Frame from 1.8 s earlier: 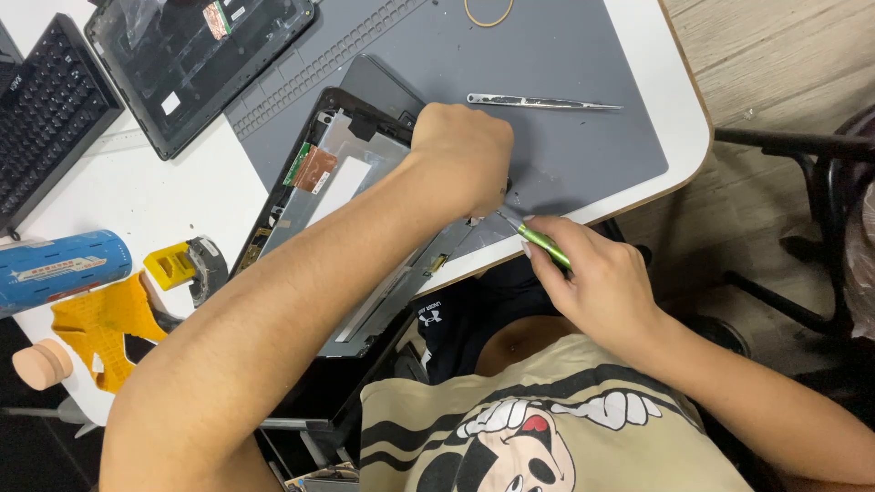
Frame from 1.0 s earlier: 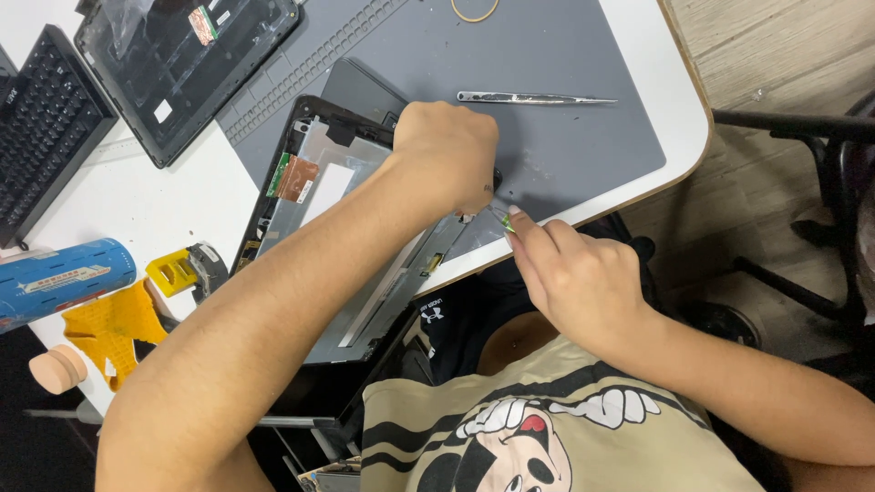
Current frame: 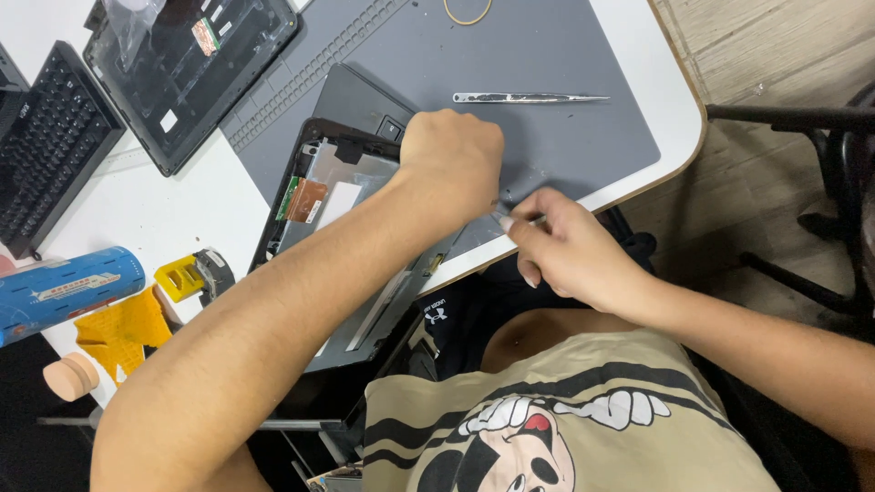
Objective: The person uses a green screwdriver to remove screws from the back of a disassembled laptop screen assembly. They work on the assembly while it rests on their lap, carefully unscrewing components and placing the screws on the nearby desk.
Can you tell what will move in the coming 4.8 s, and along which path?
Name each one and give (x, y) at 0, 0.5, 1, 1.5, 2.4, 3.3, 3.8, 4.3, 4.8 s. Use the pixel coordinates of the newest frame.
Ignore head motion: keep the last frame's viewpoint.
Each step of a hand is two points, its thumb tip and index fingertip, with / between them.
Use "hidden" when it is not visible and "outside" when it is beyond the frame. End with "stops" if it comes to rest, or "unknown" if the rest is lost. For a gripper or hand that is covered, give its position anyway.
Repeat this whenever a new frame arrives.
green screwdriver: (507, 219) (503, 225) (509, 222) (500, 219) (516, 231) (523, 241) (519, 247) (541, 248) (527, 246)
laptop screen assembly with silver back: (349, 243) (348, 243) (349, 243) (347, 240) (347, 238) (365, 237) (348, 229) (341, 217) (350, 211)
left hand: (471, 173)/(467, 176) (467, 185)/(463, 184) (469, 185)/(463, 181) (474, 197)/(462, 184) (463, 189)/(462, 186) (480, 200)/(475, 189) (478, 186)/(470, 173) (458, 192)/(467, 160) (452, 196)/(470, 159)
right hand: (512, 226)/(505, 225) (511, 241)/(523, 231) (501, 240)/(507, 233) (526, 243)/(525, 221) (523, 240)/(537, 237) (505, 213)/(499, 242) (516, 225)/(499, 252) (524, 213)/(509, 241) (516, 226)/(502, 241)

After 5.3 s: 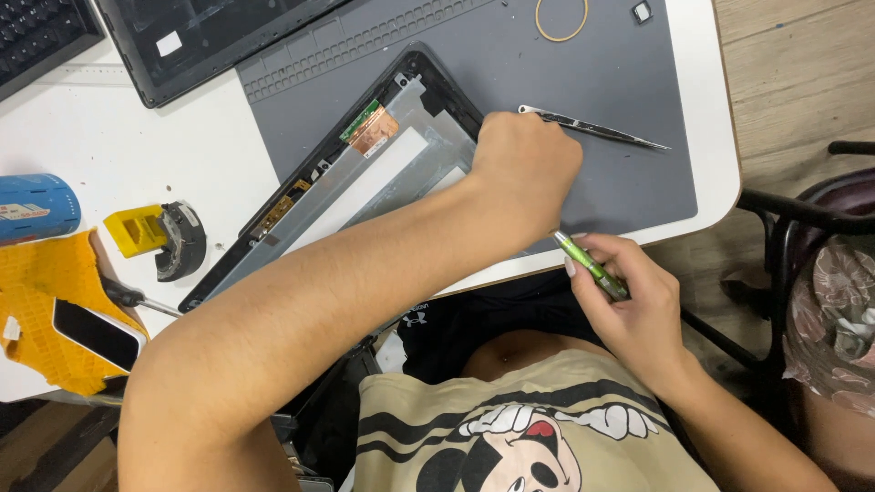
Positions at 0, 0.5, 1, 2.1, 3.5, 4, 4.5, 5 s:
green screwdriver: (587, 262) (575, 268) (573, 265) (549, 231) (576, 151) (552, 152) (543, 148) (558, 145)
laptop screen assembly with silver back: (376, 212) (362, 215) (363, 206) (390, 200) (371, 203) stops
left hand: (535, 200)/(537, 180) (526, 204)/(527, 182) (521, 202)/(526, 176) (507, 214)/(525, 176) (499, 215)/(478, 232) (492, 207)/(473, 237) (481, 210)/(488, 204) (492, 206)/(496, 206)
right hand: (579, 262)/(580, 237) (565, 262)/(565, 253) (565, 265)/(569, 255) (533, 227)/(536, 230) (571, 142)/(567, 155) (547, 136)/(546, 158) (535, 129)/(541, 159) (550, 135)/(551, 158)

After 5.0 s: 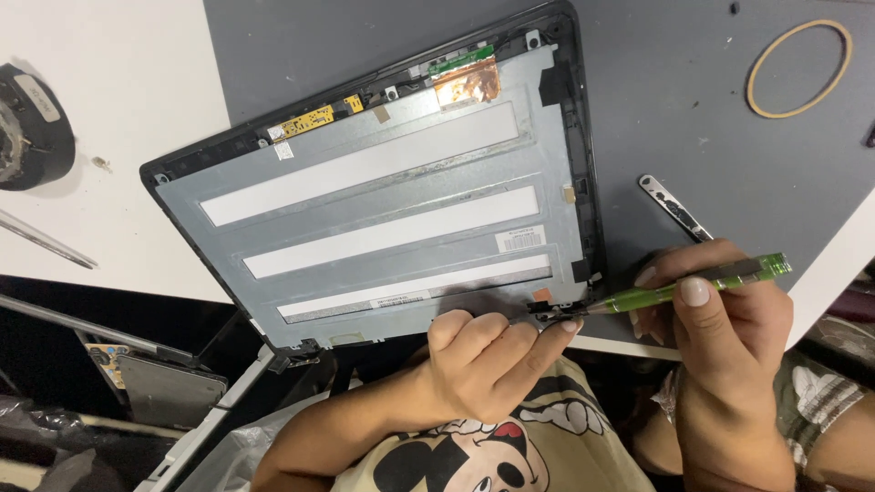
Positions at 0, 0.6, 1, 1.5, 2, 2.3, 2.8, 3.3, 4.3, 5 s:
green screwdriver: (684, 288) (827, 327) outside outside outside outside outside outside outside outside
laptop screen assembly with silver back: (383, 195) (389, 201) (389, 201) (389, 201) (381, 222) stops
left hand: (562, 327)/(566, 326) (627, 298)/(569, 336) (683, 186)/(699, 227) (705, 256)/(703, 253) (462, 334)/(462, 334) (398, 329)/(403, 331) (395, 318)/(395, 319) (397, 306)/(396, 307) (397, 305)/(393, 303) (394, 310)/(393, 313)
right hand: (687, 279)/(656, 283) outside/(872, 319) outside outside/(860, 315) outside outside outside outside outside outside

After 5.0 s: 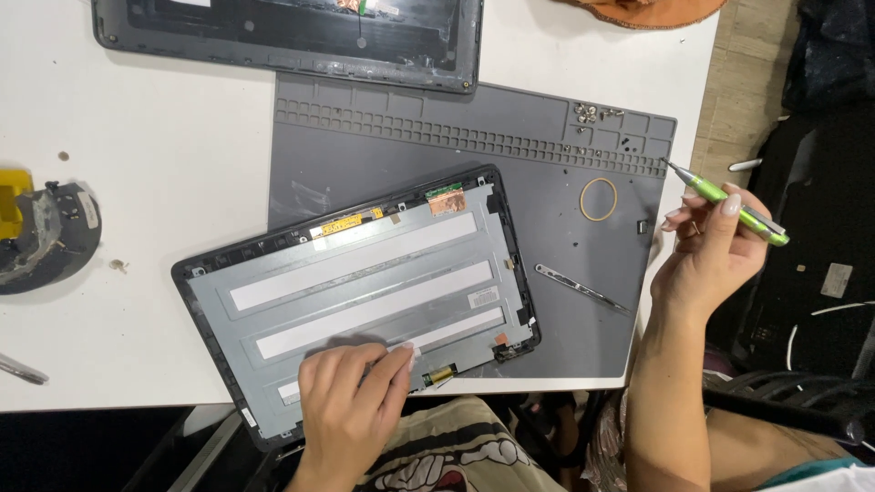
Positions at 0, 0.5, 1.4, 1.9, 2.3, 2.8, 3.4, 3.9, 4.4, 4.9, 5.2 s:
green screwdriver: (725, 202) (665, 352) (633, 299) (631, 287) (636, 295) (649, 316) (684, 359) (646, 347) (524, 425) (489, 434) (497, 414)
laptop screen assembly with silver back: (362, 303) (365, 311) (358, 314) (349, 307) (356, 310) (360, 314) (361, 317) (364, 315) (383, 303) stops
tiny black screw: (663, 160) (630, 198) (577, 258) (577, 247) (577, 255) (590, 270) (597, 328) (571, 321) (451, 436) (415, 441) hidden
left hand: (406, 353)/(409, 352) (428, 377)/(429, 376) (452, 413)/(453, 416) (449, 401)/(449, 406) (452, 403)/(452, 410) (453, 412)/(454, 413) (454, 433)/(456, 438) (450, 445)/(451, 448) (424, 490)/(422, 482) outside/(373, 487) (375, 482)/(371, 479)
right hand: (733, 198)/(729, 192) (667, 354)/(659, 341) (640, 303)/(626, 288) (639, 293)/(625, 279) (643, 299)/(629, 282) (643, 312)/(645, 301) (692, 352)/(678, 348) (657, 345)/(641, 338) (527, 428)/(518, 416) (487, 436)/(485, 423) (493, 412)/(491, 401)

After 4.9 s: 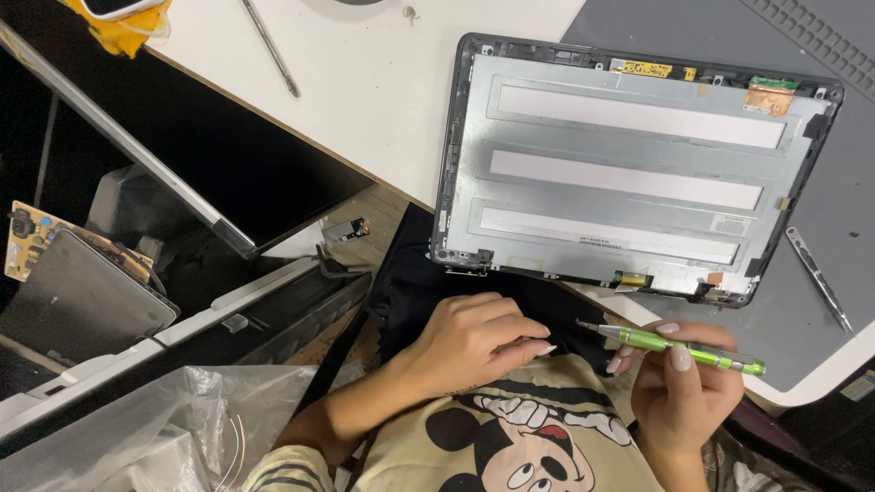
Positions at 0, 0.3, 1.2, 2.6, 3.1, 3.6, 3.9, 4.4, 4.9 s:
green screwdriver: (677, 348) (695, 334) (683, 313) (680, 314) (680, 314) outside outside outside outside
laptop screen assembly with silver back: (626, 178) (626, 178) (626, 178) (610, 175) (611, 177) (607, 184) stops
left hand: (549, 341)/(543, 333) (543, 331)/(536, 328) (558, 320)/(549, 316) (591, 276)/(597, 288) (599, 283)/(608, 290) (600, 289)/(601, 301) (598, 289)/(594, 310) (608, 294)/(605, 296) (597, 284)/(603, 296)
right hand: (676, 348)/(672, 338) (695, 330)/(689, 321) (684, 306)/(673, 305) (685, 305)/(670, 305) (685, 305)/(667, 304) outside outside outside outside

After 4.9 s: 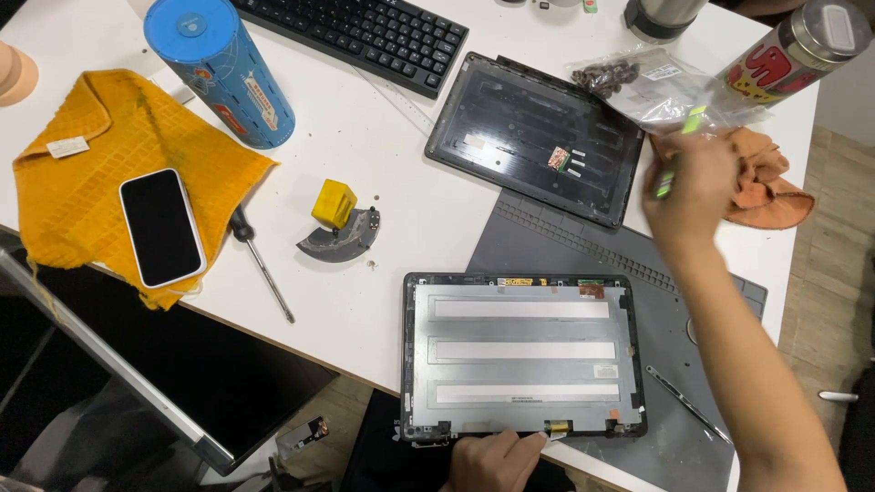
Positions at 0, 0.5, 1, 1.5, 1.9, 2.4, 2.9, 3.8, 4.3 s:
green screwdriver: (678, 150) (542, 210) (667, 312) (626, 474) (610, 461) (611, 455) (603, 437) (601, 441) (605, 445)
laptop screen assembly with silver back: (522, 355) (523, 349) (522, 348) (519, 344) (522, 345) (531, 343) stops
left hand: (531, 433)/(538, 442) (533, 433)/(537, 444) (534, 434)/(540, 436) (537, 438)/(544, 426) (530, 422)/(535, 417) (539, 426)/(529, 427) (531, 424)/(525, 426) (529, 425)/(512, 438) (528, 423)/(509, 441)
right hand: (668, 155)/(664, 144) (530, 230)/(530, 211) (641, 313)/(653, 312) (625, 482)/(608, 456) (623, 470)/(591, 448) (616, 459)/(597, 444) (605, 439)/(591, 429) (594, 437)/(589, 430) (598, 451)/(591, 438)

